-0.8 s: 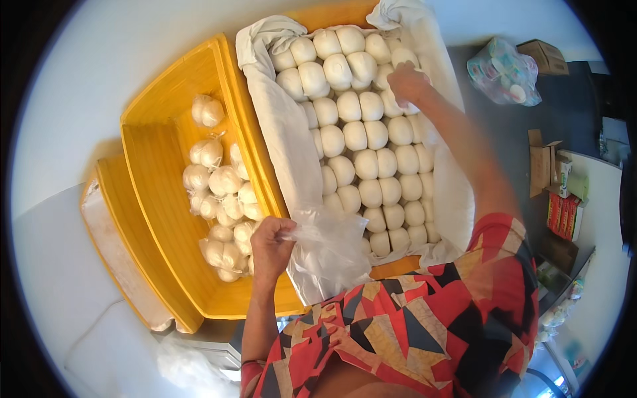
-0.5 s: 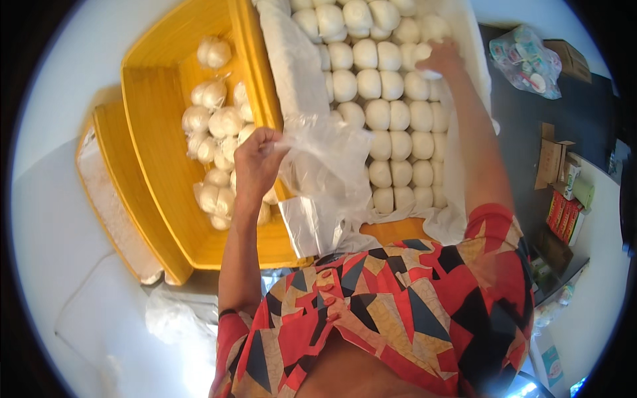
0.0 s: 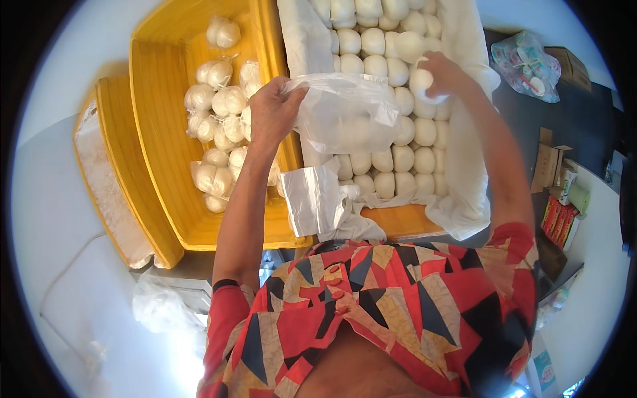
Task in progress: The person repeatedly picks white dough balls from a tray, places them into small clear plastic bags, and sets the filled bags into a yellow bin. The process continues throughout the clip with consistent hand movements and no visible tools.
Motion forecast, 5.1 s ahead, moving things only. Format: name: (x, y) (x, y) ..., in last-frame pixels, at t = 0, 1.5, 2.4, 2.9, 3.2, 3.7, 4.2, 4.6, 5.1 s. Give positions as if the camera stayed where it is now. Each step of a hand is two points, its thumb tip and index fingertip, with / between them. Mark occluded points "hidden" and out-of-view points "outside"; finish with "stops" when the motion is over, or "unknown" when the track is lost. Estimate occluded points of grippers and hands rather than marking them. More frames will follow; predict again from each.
clear plastic bag: (346, 112) (320, 143) (302, 191) (214, 144) (229, 105) stops
white dough balls: (426, 83) (322, 141) (304, 196) (216, 138) (229, 105) stops
left hand: (304, 88)/(297, 90) (232, 239)/(249, 224) (251, 259)/(260, 241) (183, 256)/(154, 246) (227, 224)/(212, 206) (272, 169)/(289, 173) (289, 194)/(292, 188) (271, 187)/(287, 193) (280, 193)/(274, 186)
right hand: (433, 89)/(423, 66) (339, 229)/(342, 235) (285, 263)/(273, 246) (302, 194)/(299, 175) (311, 193)/(313, 190) (297, 194)/(299, 190) outside (299, 204)/(301, 199) (311, 196)/(315, 191)

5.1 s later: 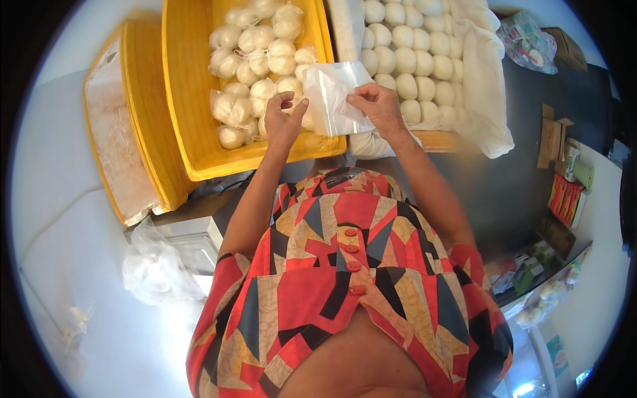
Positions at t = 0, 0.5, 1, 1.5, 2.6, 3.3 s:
clear plastic bag: (334, 97) (342, 90) (365, 82) (495, 60) (329, 70) (365, 68)
left hand: (310, 101)/(302, 100) (330, 91)/(327, 95) (297, 108)/(291, 105) (375, 114)/(375, 95) (281, 44)/(292, 39) (357, 79)/(353, 74)
right hand: (346, 99)/(348, 98) (344, 113)/(352, 101) (411, 79)/(411, 81) (525, 71)/(514, 63) (376, 60)/(368, 67) (369, 73)/(374, 73)

